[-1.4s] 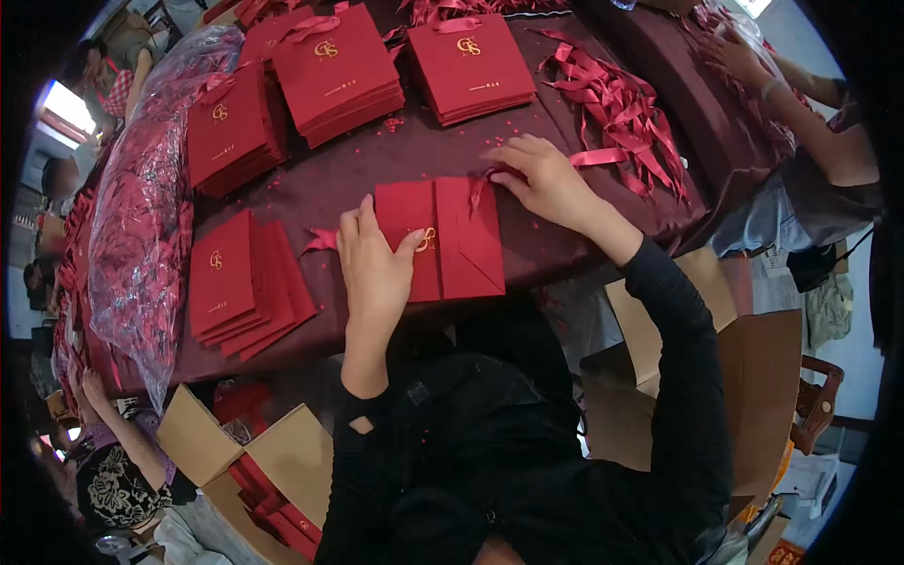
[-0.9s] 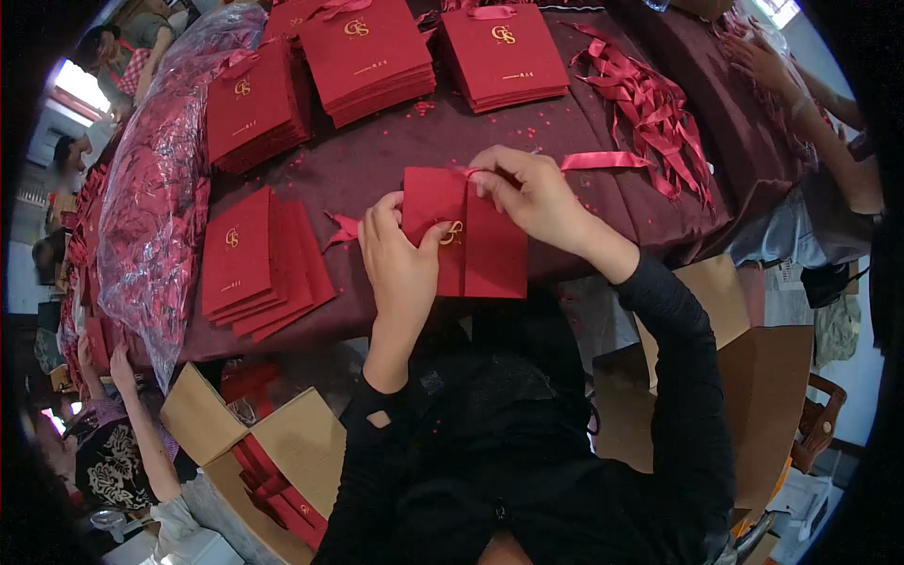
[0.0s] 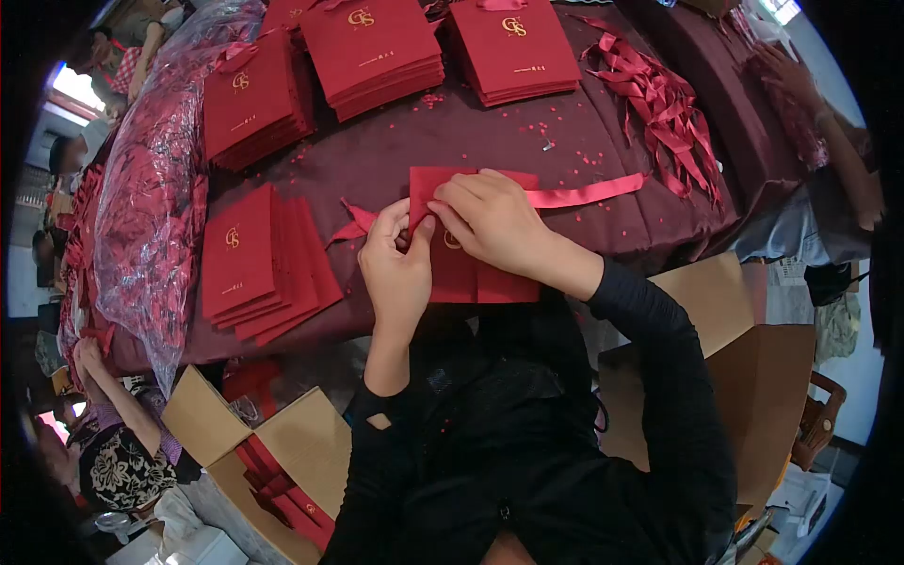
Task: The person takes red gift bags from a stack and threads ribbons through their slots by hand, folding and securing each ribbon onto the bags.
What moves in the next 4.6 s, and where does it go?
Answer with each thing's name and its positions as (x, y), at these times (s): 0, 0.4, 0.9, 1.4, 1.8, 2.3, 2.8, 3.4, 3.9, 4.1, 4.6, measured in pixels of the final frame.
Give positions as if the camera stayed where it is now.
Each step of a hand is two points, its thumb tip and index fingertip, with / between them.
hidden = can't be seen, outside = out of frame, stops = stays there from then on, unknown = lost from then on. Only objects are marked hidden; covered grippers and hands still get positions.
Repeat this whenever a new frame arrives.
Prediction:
red gift bag with gold logo: (473, 243) (477, 246) (493, 261) (491, 263) (491, 262) (481, 239) (473, 234) (482, 237) (481, 238) stops
red satin ribbon: (554, 198) (554, 216) (562, 211) (415, 226) (416, 225) (463, 196) (498, 196) (482, 198) stops
left hand: (428, 217)/(417, 198) (428, 224)/(414, 199) (415, 240)/(423, 221) (342, 226)/(339, 221) (349, 226)/(341, 207) (458, 269)/(444, 235) (441, 262)/(399, 243) (418, 278)/(405, 247) (417, 273)/(406, 253) stops
right hand: (438, 213)/(445, 204) (432, 211)/(440, 206) (450, 238)/(452, 227) (443, 240)/(459, 217) (447, 240)/(462, 215) (544, 201)/(530, 186) (514, 250)/(496, 263) (443, 259)/(442, 252) (446, 273)/(451, 265) stops

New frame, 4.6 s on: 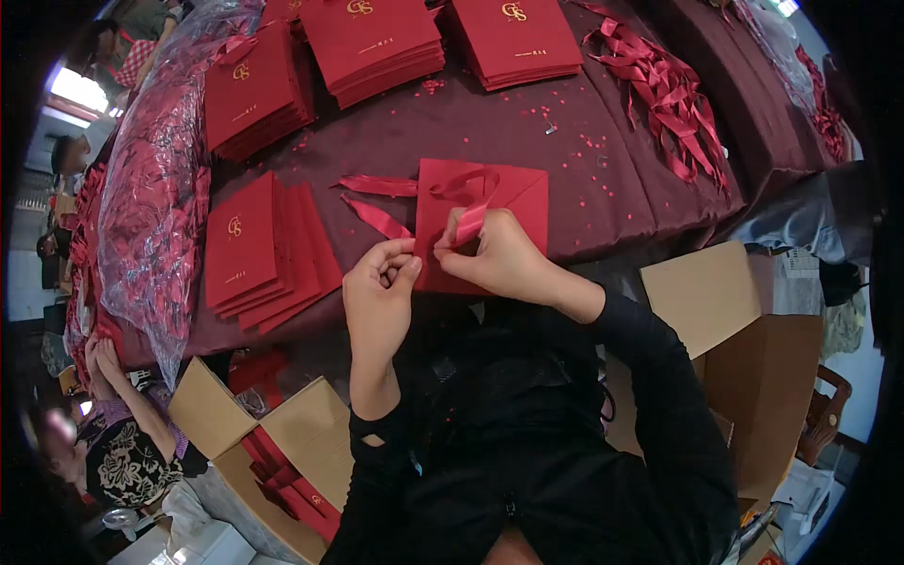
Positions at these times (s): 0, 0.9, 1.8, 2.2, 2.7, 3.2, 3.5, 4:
red gift bag with gold logo: (482, 226) (483, 212) (554, 270) (696, 199) (514, 24) stops
red satin ribbon: (479, 184) (458, 195) (461, 274) (633, 181) outside stops
red gift bag with gold logo: (242, 240) (242, 240) (242, 240) (242, 240) (242, 240) (242, 240) (240, 239) (378, 249)
left hand: (415, 258)/(412, 242) (417, 263)/(422, 244) (356, 280)/(355, 279) (387, 273)/(390, 264) (366, 305)/(367, 295) (328, 286)/(317, 271) (289, 267)/(253, 247) (434, 279)/(419, 244)
right hand: (443, 260)/(451, 253) (455, 255)/(458, 246) (639, 253)/(611, 222) (690, 139)/(656, 128) (548, 2)/(546, 3) (546, 17)/(568, 14) (540, 12)/(566, 13) (559, 11)/outside

